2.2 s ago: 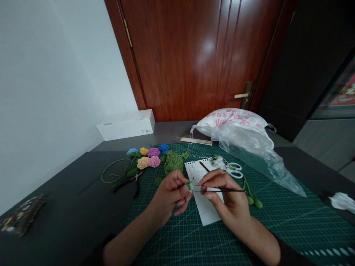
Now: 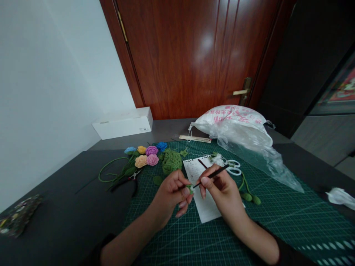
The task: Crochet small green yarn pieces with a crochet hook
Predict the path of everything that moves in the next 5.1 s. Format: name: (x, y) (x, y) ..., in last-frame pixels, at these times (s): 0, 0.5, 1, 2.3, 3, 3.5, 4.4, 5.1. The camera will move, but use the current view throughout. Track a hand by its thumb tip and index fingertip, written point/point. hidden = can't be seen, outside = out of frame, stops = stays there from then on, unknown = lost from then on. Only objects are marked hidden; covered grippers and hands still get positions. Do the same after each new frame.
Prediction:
black tweezers: (212, 175) (210, 178) (214, 180) (215, 182) (209, 182) (214, 179) (212, 182) (213, 185)
right hand: (201, 176)/(204, 182) (200, 182)/(200, 185) (203, 181)/(203, 184) (203, 184)/(201, 185) (195, 185)/(198, 189) (204, 179)/(204, 182) (200, 184)/(199, 188) (201, 184)/(202, 191)

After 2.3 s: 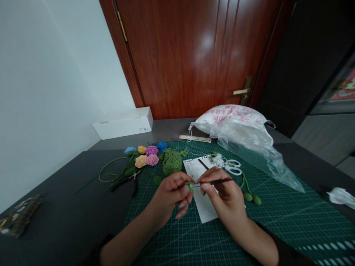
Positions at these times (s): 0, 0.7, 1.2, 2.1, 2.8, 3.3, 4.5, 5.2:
small green crocheted bud: (190, 188) (190, 195) (188, 186) (190, 190) (189, 190) (187, 192) (189, 189) (186, 196)
black tweezers: (215, 182) (209, 182) (214, 179) (212, 182) (213, 185) (212, 198) (218, 190) (210, 201)
left hand: (193, 188)/(192, 184) (196, 195)/(189, 192) (193, 190)/(187, 185) (191, 189)/(192, 189) (192, 192)/(189, 188) (193, 195)/(186, 189) (195, 194)/(186, 188) (190, 196)/(184, 197)
right hand: (203, 184)/(201, 186) (195, 185)/(198, 189) (204, 179)/(204, 183) (200, 185)/(199, 188) (201, 184)/(202, 191) (196, 194)/(196, 204) (206, 187)/(205, 193) (194, 195)/(192, 205)

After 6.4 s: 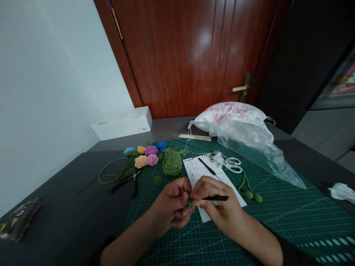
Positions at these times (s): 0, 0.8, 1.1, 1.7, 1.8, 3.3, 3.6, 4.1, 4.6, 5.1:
small green crocheted bud: (190, 202) (189, 194) (189, 194) (193, 204) (191, 203) (192, 196) (192, 205) (191, 193) stops
black tweezers: (211, 198) (218, 186) (221, 189) (216, 196) (210, 198) (212, 193) (203, 196) (220, 176) (213, 179) (214, 187)
left hand: (193, 194)/(189, 195) (190, 192)/(190, 191) (189, 192)/(189, 191) (195, 203)/(186, 200) (196, 201)/(185, 199) (196, 196)/(191, 193) (199, 198)/(190, 198) (194, 192)/(194, 190) (195, 194)/(192, 193) (192, 191)/(190, 191)
right hand: (196, 198)/(194, 207) (205, 189)/(205, 190) (204, 190)/(204, 197) (197, 198)/(197, 206) (194, 199)/(195, 208) (198, 192)/(198, 203) (195, 195)/(194, 205) (210, 178)/(208, 183) (200, 184)/(202, 191) (200, 191)/(198, 196)

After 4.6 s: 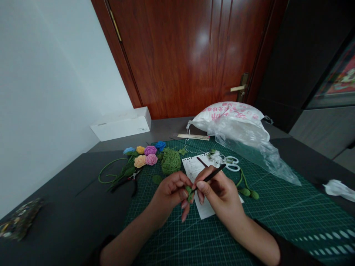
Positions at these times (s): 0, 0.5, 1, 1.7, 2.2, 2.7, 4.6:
small green crocheted bud: (189, 193) (188, 191) (187, 190) (185, 195) (185, 187) (186, 189) (181, 193)
black tweezers: (210, 177) (210, 185) (217, 178) (205, 210) (219, 204) (219, 213) hidden
left hand: (192, 192)/(189, 191) (190, 189)/(188, 189) (189, 192)/(187, 187) (192, 197)/(184, 194) (187, 188)/(188, 183) (188, 194)/(187, 186) (184, 190)/(186, 187)
right hand: (197, 181)/(199, 189) (196, 188)/(195, 193) (202, 179)/(204, 186) (190, 200)/(188, 210) (200, 196)/(199, 199) (199, 201)/(197, 208) unknown

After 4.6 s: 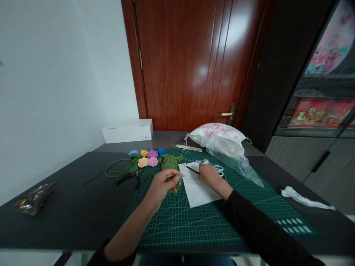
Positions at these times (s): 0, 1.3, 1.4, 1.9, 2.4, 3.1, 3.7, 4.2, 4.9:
small green crocheted bud: (179, 180) (183, 168) (178, 163) (170, 159) (171, 158) (180, 165) (184, 167) (189, 171) (199, 163)
crochet hook with dark red handle: hidden (196, 173) (198, 172) (196, 175) (179, 180) (207, 167) (203, 168) (204, 167) (199, 154)
left hand: (182, 177)/(183, 177) (185, 171)/(183, 166) (181, 167)/(179, 162) (173, 162)/(170, 158) (174, 158)/(172, 158) (183, 164)/(183, 164) (185, 167)/(186, 167) (191, 169)/(190, 173) (184, 163)/(183, 176)

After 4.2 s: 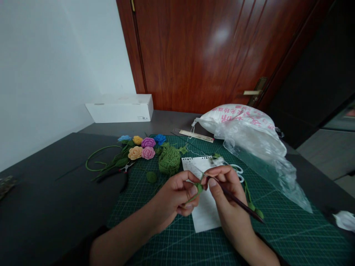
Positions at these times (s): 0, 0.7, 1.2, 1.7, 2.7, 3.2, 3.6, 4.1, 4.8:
small green crocheted bud: (199, 188) (216, 173) (215, 171) (218, 157) (214, 170) (216, 165) (213, 166) (215, 167) (210, 173)
crochet hook with dark red handle: (232, 197) (217, 159) hidden hidden (214, 159) (225, 160) (229, 165) (229, 164) (244, 170)
left hand: (203, 187)/(198, 187) (191, 174)/(187, 193) (175, 158)/(170, 140) (207, 145)/(212, 140) (200, 144)/(201, 166) (213, 163)/(211, 148) (214, 166)/(212, 147) (218, 171)/(209, 142) (218, 179)/(209, 139)
right hand: (210, 180)/(211, 178) (225, 161)/(223, 163) (219, 155)/(220, 160) (228, 143)/(227, 146) (225, 156)/(222, 161) (226, 157)/(223, 162) (224, 163)/(221, 167) (226, 160)/(221, 163) (224, 168)/(224, 169)

